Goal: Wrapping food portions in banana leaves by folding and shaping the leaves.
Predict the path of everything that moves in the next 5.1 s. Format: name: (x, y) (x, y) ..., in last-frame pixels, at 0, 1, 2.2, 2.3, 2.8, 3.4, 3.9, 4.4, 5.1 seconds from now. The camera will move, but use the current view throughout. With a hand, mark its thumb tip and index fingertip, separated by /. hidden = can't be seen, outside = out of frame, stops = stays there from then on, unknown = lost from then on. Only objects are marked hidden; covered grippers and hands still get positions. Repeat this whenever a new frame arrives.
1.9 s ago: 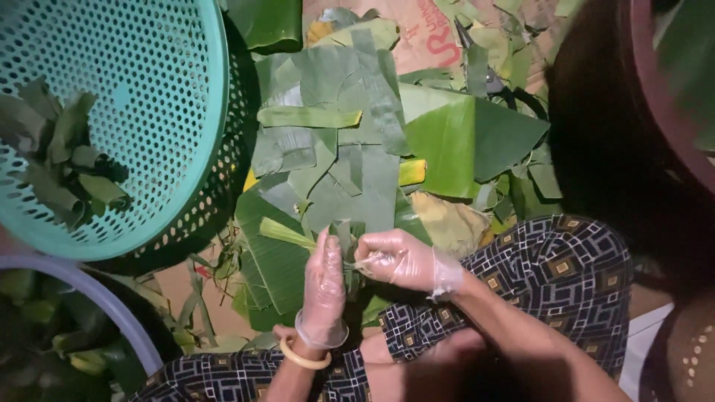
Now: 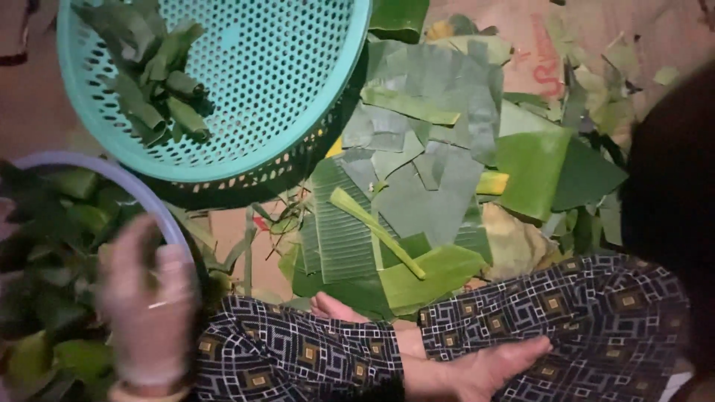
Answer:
large pale banana leaf sheet: hidden (457, 165) (559, 122) (573, 107) (615, 96) stops
long ragged pale leaf piece: hidden hidden hidden hidden hidden hidden (497, 139) (522, 129) (530, 136)
yellow-green leaf rib strip: (378, 231) (506, 198) (423, 106) stops
left hand: (176, 251)/(160, 223) (436, 273)/(443, 264) (343, 208)/(312, 188) (366, 221)/(329, 198) (387, 257)/(386, 229) (402, 255)/(410, 213) (398, 264)/(391, 248) (364, 182)/(378, 152) (390, 197)/(385, 184)

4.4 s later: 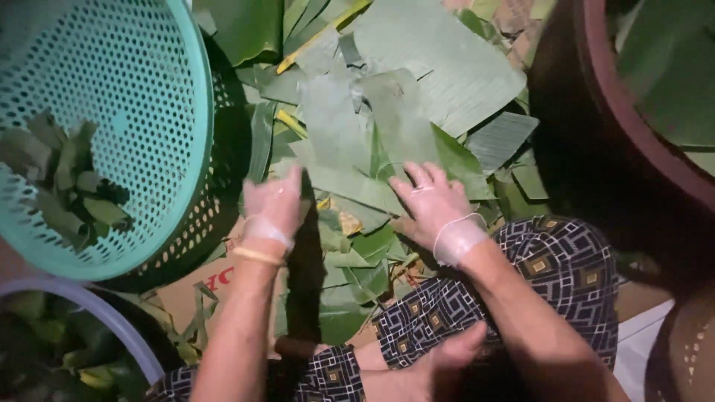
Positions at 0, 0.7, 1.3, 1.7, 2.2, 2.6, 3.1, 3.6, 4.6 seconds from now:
banana leaf wrapper sheet: hidden hidden (268, 216) (268, 216) (228, 187) (331, 221) (406, 177) (336, 207) (261, 219)
long ragged pale leaf piece: (400, 117) (399, 125) (409, 153) stops
left hand: (288, 206)/(295, 173) (300, 218)/(296, 206) (257, 250)/(223, 209) (264, 232)/(243, 209) (234, 261)/(234, 255) (280, 257)/(283, 261) (162, 284)/(160, 272) (312, 254)/(303, 243) (307, 266)/(317, 265)
right hand: (400, 221)/(392, 182) (365, 185)/(366, 142) (412, 214)/(402, 179) (562, 203)/(561, 169) (377, 248)/(373, 207) (382, 226)/(360, 209) (395, 211)/(396, 196) (346, 281)/(348, 244) (347, 272)/(332, 233)

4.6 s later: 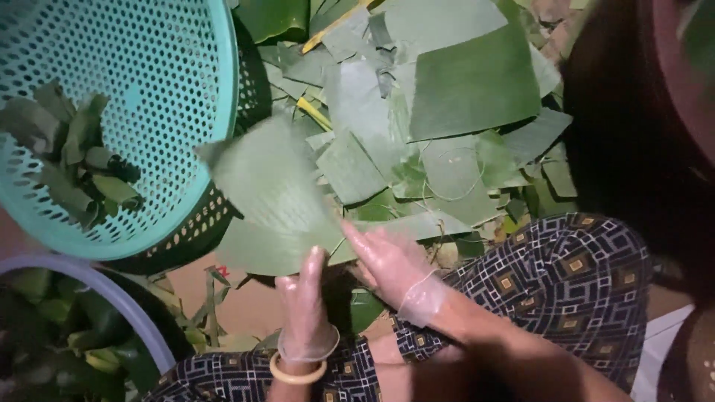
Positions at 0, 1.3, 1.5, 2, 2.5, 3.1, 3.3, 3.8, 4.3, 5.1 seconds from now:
banana leaf wrapper sheet: (274, 207) (322, 219) (323, 217) (290, 209) (368, 221) (374, 232) (376, 258) stops
square banana leaf piece: (475, 87) (475, 87) (475, 87) (475, 87) (467, 82) (396, 155) (372, 170) (351, 170) stops
long dark green leaf strip: hidden (361, 167) (500, 177) (508, 185) stops
small leaf-rolled food portion: (115, 191) (115, 191) (115, 191) (115, 191) (115, 191) (115, 191) (115, 191) (115, 191) (87, 184) (390, 190)
left hand: (321, 258)/(331, 257) (345, 210)/(326, 180) (346, 212)/(327, 180) (325, 236)/(330, 195) (322, 262)/(309, 232) (352, 263)/(351, 240) (341, 224)/(338, 219) (329, 229)/(299, 207) (115, 188)/(70, 187) (322, 207)/(304, 189)
right hand: (361, 265)/(348, 224) (483, 228)/(471, 224) (627, 269)/(626, 223) (585, 263)/(596, 212) (488, 130)/(482, 98) (411, 173)/(420, 156) (406, 173)/(415, 164) (423, 184)/(432, 142) (387, 203)/(377, 174) (369, 220)/(384, 191)

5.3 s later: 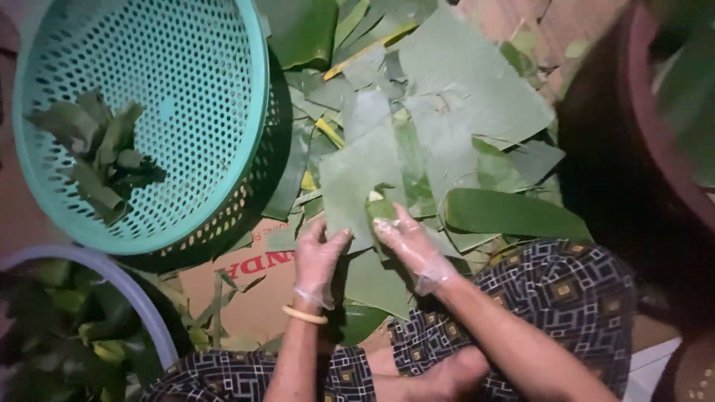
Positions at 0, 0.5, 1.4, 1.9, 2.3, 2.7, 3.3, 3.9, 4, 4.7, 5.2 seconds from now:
banana leaf wrapper sheet: (374, 277) (374, 277) (375, 254) (357, 274) (375, 296) (324, 241) (298, 228) (287, 225) (289, 228) (297, 224) (308, 219)
square banana leaf piece: (361, 184) (362, 186) (361, 187) (349, 213) hidden hidden hidden hidden hidden hidden hidden
small leaf-rolled food portion: (381, 210) (379, 217) (370, 226) hidden hidden hidden hidden hidden hidden hidden hidden
pale rectangular banana leaf piece: (366, 114) (366, 114) (366, 114) (366, 114) (366, 114) (366, 114) (366, 114) (366, 114) (366, 114) (366, 114) (342, 146)
small square leaf scrap: (362, 193) (362, 193) (362, 193) (362, 193) (362, 193) (362, 193) (362, 193) (362, 193) (362, 193) (438, 120) (424, 82)
long ragged pale leaf piece: (445, 143) (445, 143) (445, 143) (445, 143) (445, 143) (445, 143) (445, 143) (437, 75) (449, 136) stops
left hand: (347, 231)/(325, 216) (353, 238)/(329, 216) (345, 229)/(344, 221) (355, 243)/(356, 227) (384, 299)/(408, 278) (327, 235)/(342, 230) (303, 242)/(312, 236) (292, 236)/(299, 217) (296, 237)/(291, 206) (302, 227)/(299, 214) (323, 224)/(313, 210)
right hand: (368, 229)/(387, 203) (358, 242)/(371, 210) (373, 237)/(373, 218) (375, 245)/(369, 220) (430, 262)/(408, 245) (487, 220)/(486, 175) (482, 166)/(495, 134) (427, 165)/(424, 121) (386, 202)/(383, 166) (424, 175)/(442, 153) (375, 151)/(377, 149)

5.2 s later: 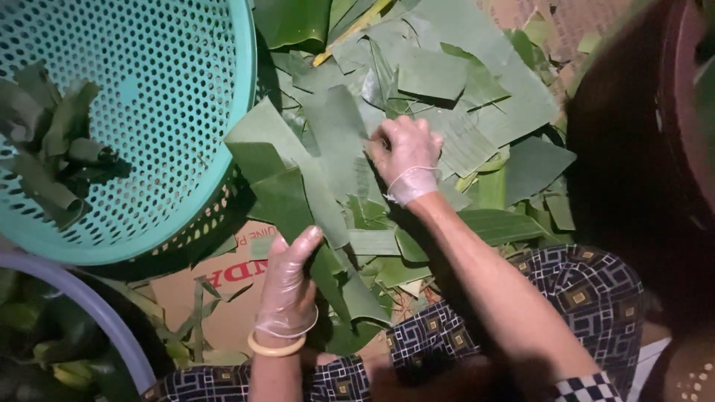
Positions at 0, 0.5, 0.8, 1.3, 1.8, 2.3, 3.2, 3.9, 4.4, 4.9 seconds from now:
banana leaf wrapper sheet: (302, 218) (309, 220) (302, 211) (315, 217) (317, 214) (311, 219) (314, 225) (303, 249) stops
pale rectangular banana leaf piece: (341, 140) (345, 140) (340, 144) (534, 94) (383, 221) (352, 205) (331, 195) (297, 214) (288, 200) hidden
left hand: (321, 228)/(309, 211) (318, 227)/(310, 210) (319, 222)/(309, 203) (324, 226)/(317, 209) (340, 233)/(336, 209) (335, 223)/(322, 204) (349, 234)/(330, 211) (300, 257)/(290, 229) (332, 252)/(316, 229) (305, 231)/(309, 230)
right hand: (375, 144)/(378, 143) (377, 132)/(382, 121) (361, 154)/(370, 150) (546, 190)/(536, 159) (363, 181)/(373, 161) (372, 263)/(380, 211) (363, 276)/(352, 256) (361, 297)/(364, 264) (360, 313)/(352, 248) (344, 301)/(348, 255)

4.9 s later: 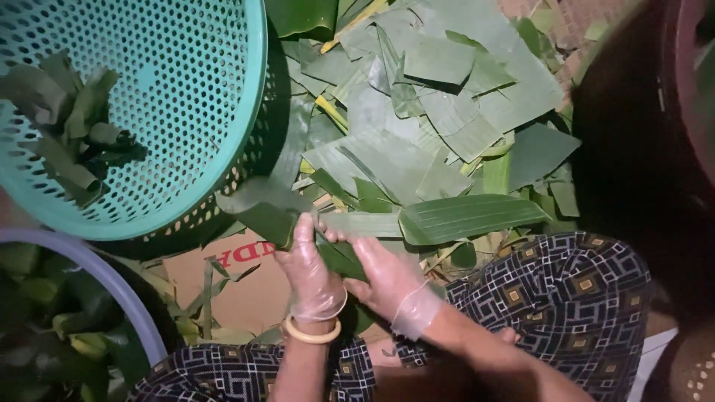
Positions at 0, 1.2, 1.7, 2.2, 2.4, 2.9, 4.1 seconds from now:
banana leaf wrapper sheet: (304, 229) (301, 219) (266, 229) (258, 225) (265, 218) (264, 239) (348, 264)
left hand: (309, 214)/(313, 214) (338, 229)/(334, 195) (302, 221)/(304, 223) (307, 220)/(307, 220) (324, 219)/(325, 225) (316, 223)/(318, 222) (378, 328)/(362, 272)
right hand: (346, 284)/(351, 240) (360, 290)/(353, 256) (367, 259)/(352, 220) (354, 274)/(355, 254) (355, 276)/(354, 232) (364, 268)/(361, 243) (400, 335)/(404, 287)

